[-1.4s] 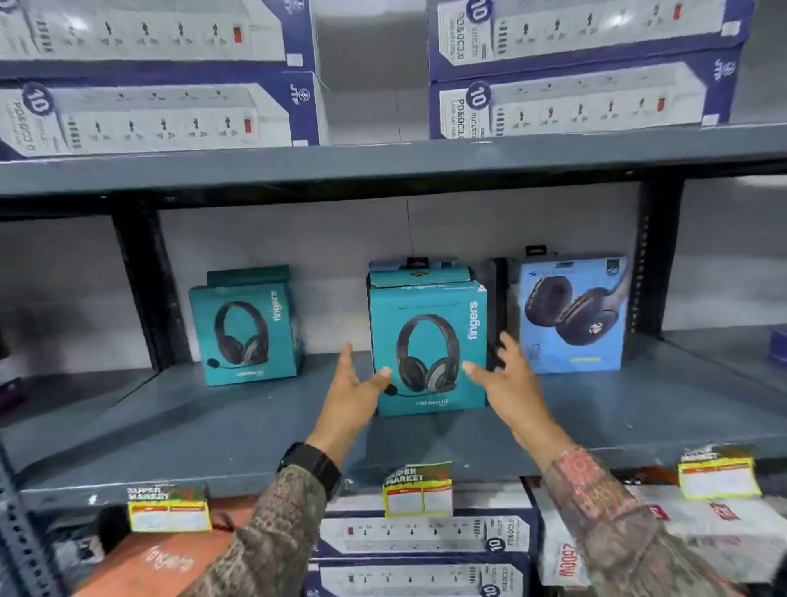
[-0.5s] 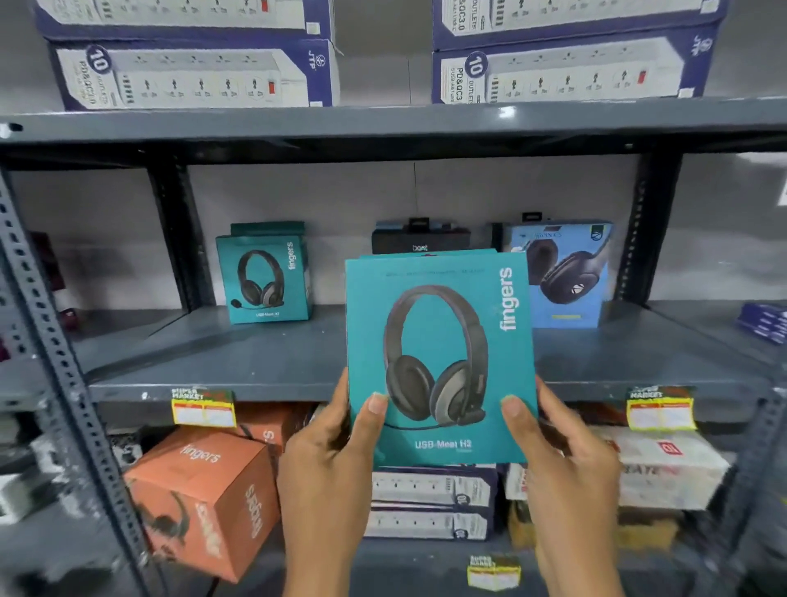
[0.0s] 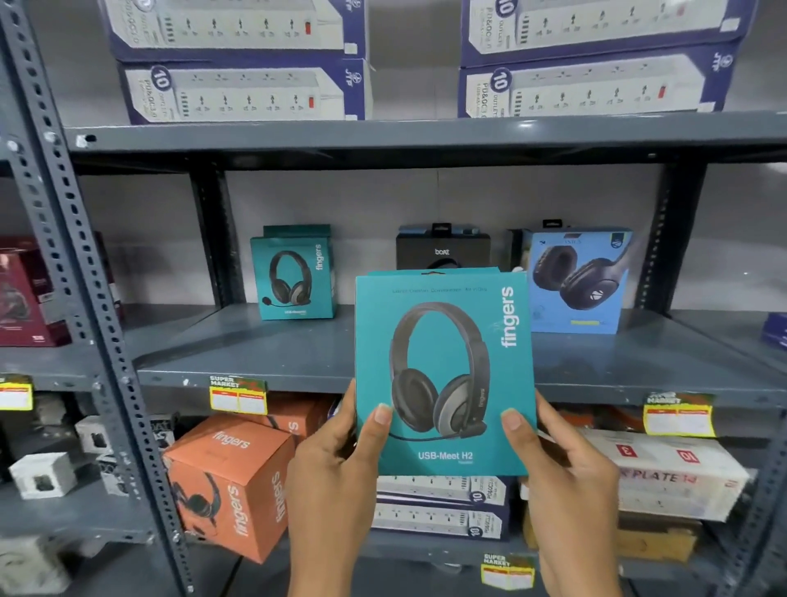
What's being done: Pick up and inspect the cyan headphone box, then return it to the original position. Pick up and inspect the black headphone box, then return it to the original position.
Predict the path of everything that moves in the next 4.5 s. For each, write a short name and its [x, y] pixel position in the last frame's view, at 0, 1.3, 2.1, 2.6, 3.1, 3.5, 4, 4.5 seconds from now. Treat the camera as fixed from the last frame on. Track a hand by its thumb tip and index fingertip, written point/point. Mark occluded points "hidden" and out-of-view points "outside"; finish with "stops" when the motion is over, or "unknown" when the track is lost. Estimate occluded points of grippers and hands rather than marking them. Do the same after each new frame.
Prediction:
cyan Fingers headphone box: [445, 372] [271, 239] stops
black boAt headphone box: [443, 250] [443, 250] [444, 276] [474, 289] [467, 313] [324, 292] [301, 297] [303, 297]
left hand: [381, 407]/[365, 367] [259, 305]/[239, 285] [409, 307]/[412, 289] [417, 325]/[413, 297] [413, 342]/[396, 313] [281, 331]/[265, 303] [263, 335]/[229, 321] [474, 314]/[480, 300]
right hand: [511, 421]/[525, 385] [322, 309]/[334, 284] [471, 302]/[477, 288] [509, 329]/[522, 311] [510, 358]/[514, 329] [373, 320]/[378, 301] [350, 328]/[359, 298] [527, 305]/[538, 280]

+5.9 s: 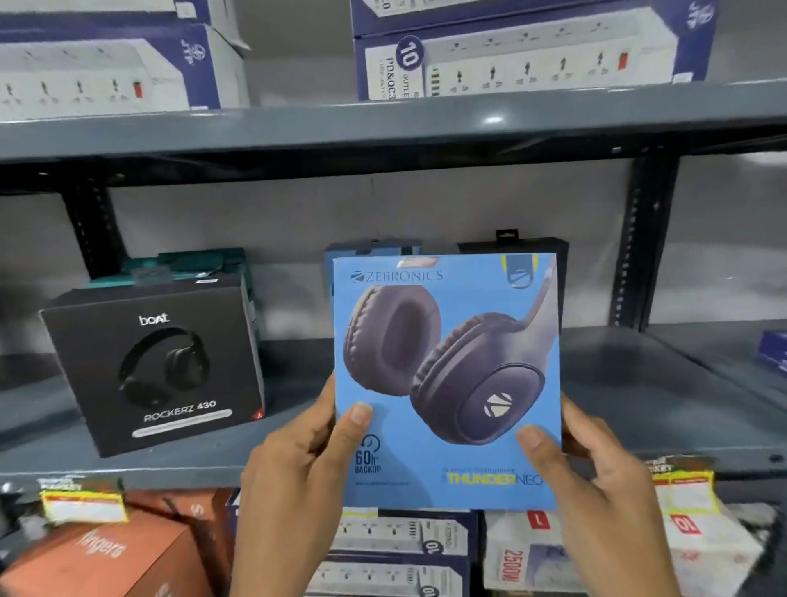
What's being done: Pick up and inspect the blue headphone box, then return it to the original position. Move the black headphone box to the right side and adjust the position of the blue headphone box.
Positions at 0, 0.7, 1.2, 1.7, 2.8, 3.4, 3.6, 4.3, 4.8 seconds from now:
black boAt headphone box: [157, 363] [157, 363] [157, 363] [157, 363] [561, 329] [530, 308] [521, 305] [538, 309] [596, 346]
blue Zebronics headphone box: [446, 382] [370, 321] stops
black boAt headphone box: [516, 249] [516, 249] [516, 249] [516, 249] [516, 249] [516, 249] [614, 217] [566, 236] [585, 258]
left hand: [354, 405]/[358, 354] [341, 350]/[320, 327] [343, 362]/[325, 329] [86, 412]/[29, 384] [511, 364]/[498, 322] [507, 338]/[487, 320] [500, 338]/[490, 324] [514, 349]/[507, 339] [567, 393]/[532, 353]
right hand: [530, 436]/[528, 377] [407, 349]/[425, 335] [410, 348]/[432, 324] [220, 394]/[249, 341] [608, 370]/[623, 330] [570, 341]/[587, 304] [560, 341]/[569, 300] [590, 357]/[571, 325] [667, 421]/[631, 370]

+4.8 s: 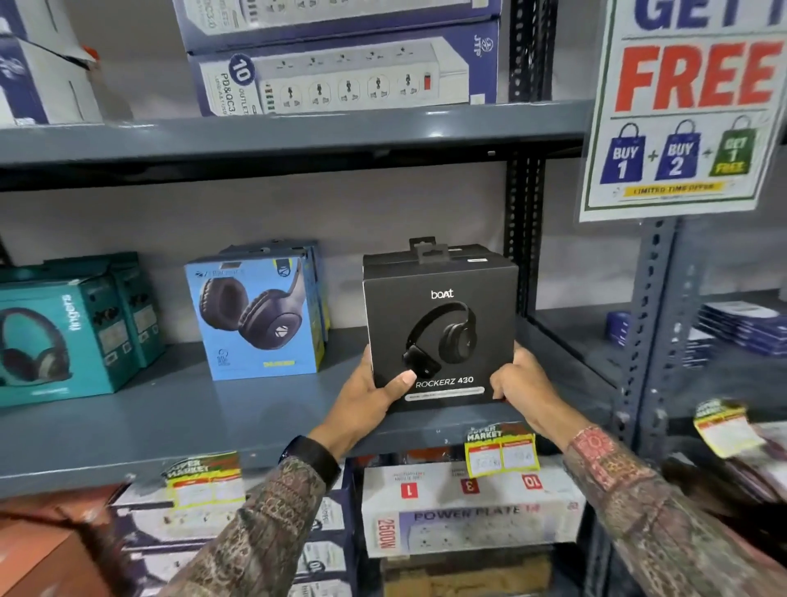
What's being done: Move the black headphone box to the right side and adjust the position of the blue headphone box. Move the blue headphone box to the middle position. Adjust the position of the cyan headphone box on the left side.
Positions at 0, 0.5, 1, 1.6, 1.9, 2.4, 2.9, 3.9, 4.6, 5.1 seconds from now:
cyan Fingers headphone box: [59, 336] [59, 336] [59, 336] [59, 336] [59, 336] [59, 336] [59, 336] [99, 339] [100, 338] [40, 372]
blue Zebronics headphone box: [253, 315] [253, 315] [253, 315] [264, 315] [271, 314] [245, 339] [223, 354] [253, 356] stops
black boAt headphone box: [428, 255] [413, 283] [413, 283] [413, 283] [413, 283] [413, 283] [413, 283] hidden hidden hidden
blue Zebronics headphone box: [277, 249] [277, 249] [277, 249] [280, 250] [286, 248] [263, 257] [241, 262] [205, 322] stops
cyan Fingers headphone box: [133, 304] [133, 304] [133, 304] [133, 304] [133, 304] [133, 304] [133, 304] [133, 304] [77, 265] [9, 281]
left hand: [413, 375]/[396, 342] [393, 378]/[347, 348] [205, 345]/[171, 314] [239, 340]/[241, 313] [245, 337]/[252, 319] [207, 377]/[218, 356] [179, 396]/[187, 367] [6, 363]/[19, 333] [8, 358]/[33, 348] outside
right hand: [500, 394]/[479, 352] [521, 411]/[523, 349] [238, 392]/[286, 330] [276, 340]/[292, 309] [284, 332]/[300, 315] [255, 367]/[277, 342] [223, 385]/[268, 349] [18, 357]/[127, 315] [52, 359]/[84, 342] outside/[17, 380]

